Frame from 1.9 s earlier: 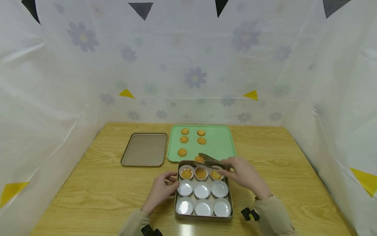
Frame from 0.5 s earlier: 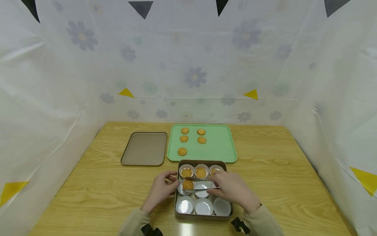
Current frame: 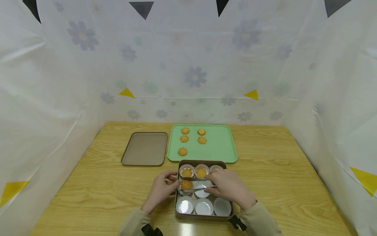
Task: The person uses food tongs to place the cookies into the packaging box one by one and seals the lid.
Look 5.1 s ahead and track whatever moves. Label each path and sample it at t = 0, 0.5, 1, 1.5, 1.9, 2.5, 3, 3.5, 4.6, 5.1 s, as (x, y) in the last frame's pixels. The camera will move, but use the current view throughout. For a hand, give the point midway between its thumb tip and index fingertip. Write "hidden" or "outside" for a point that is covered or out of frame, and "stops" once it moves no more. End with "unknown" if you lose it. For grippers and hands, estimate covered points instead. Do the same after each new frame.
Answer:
metal food tongs: (201, 184) (201, 184) (201, 184) (206, 179) (217, 169) (226, 153) (220, 147) (216, 143) (211, 141) (211, 140)
right hand: (208, 188) (207, 187) (207, 188) (214, 187) (220, 175) (229, 160) (225, 153) (221, 150) (216, 146) (215, 145)

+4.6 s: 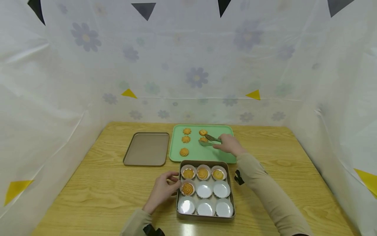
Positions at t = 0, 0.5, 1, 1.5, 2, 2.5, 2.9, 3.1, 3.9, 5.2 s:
metal food tongs: (213, 141) (213, 141) (212, 141) (212, 141) (213, 141) (214, 140) (213, 140) (213, 140) (214, 143) (226, 154)
golden flower-shaped cookie: (204, 140) (204, 140) (203, 139) (203, 139) (204, 139) (205, 138) (204, 138) (204, 139) (206, 141) (211, 150)
right hand: (217, 147) (217, 146) (217, 144) (217, 146) (219, 147) (219, 146) (218, 146) (218, 147) (219, 149) (236, 163)

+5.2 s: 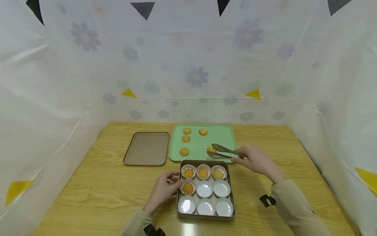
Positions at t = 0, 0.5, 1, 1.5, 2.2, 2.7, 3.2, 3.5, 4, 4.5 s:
metal food tongs: (226, 153) (227, 172) (224, 182) (221, 185) (220, 186) (220, 186) (220, 186) (220, 186) (220, 184) (225, 171)
golden flower-shaped cookie: (211, 149) (209, 170) (207, 182) (205, 185) (203, 188) (204, 188) (204, 188) stops
right hand: (236, 162) (235, 178) (230, 185) (229, 187) (226, 188) (226, 188) (227, 188) (227, 189) (226, 187) (230, 176)

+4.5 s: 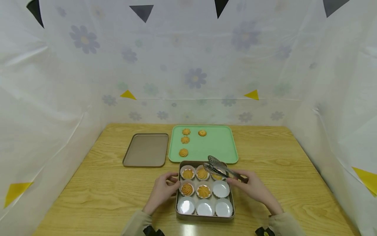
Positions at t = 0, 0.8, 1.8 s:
metal food tongs: (224, 171) (224, 147) (212, 133)
right hand: (229, 176) (229, 152) (218, 137)

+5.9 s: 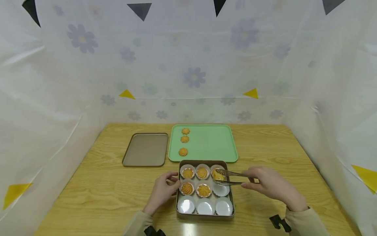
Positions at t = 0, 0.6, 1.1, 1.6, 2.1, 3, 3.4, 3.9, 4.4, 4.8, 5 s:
metal food tongs: (233, 178) (233, 183) (231, 184) (230, 183) (230, 183) (231, 181) (230, 179) (227, 172) (218, 161) (205, 150) (203, 150)
golden round cookie with dimple: (219, 176) (220, 185) (220, 187) stops
right hand: (243, 184) (241, 188) (241, 189) (239, 187) (240, 188) (238, 182) (237, 182) (233, 177) (223, 165) (211, 158) (207, 157)

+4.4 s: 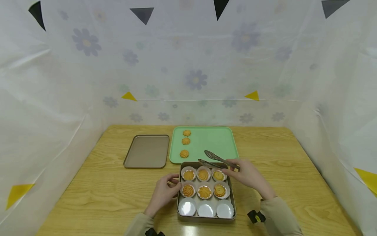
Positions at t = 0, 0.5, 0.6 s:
metal food tongs: (219, 163) (206, 152) (204, 152)
right hand: (224, 167) (212, 160) (208, 159)

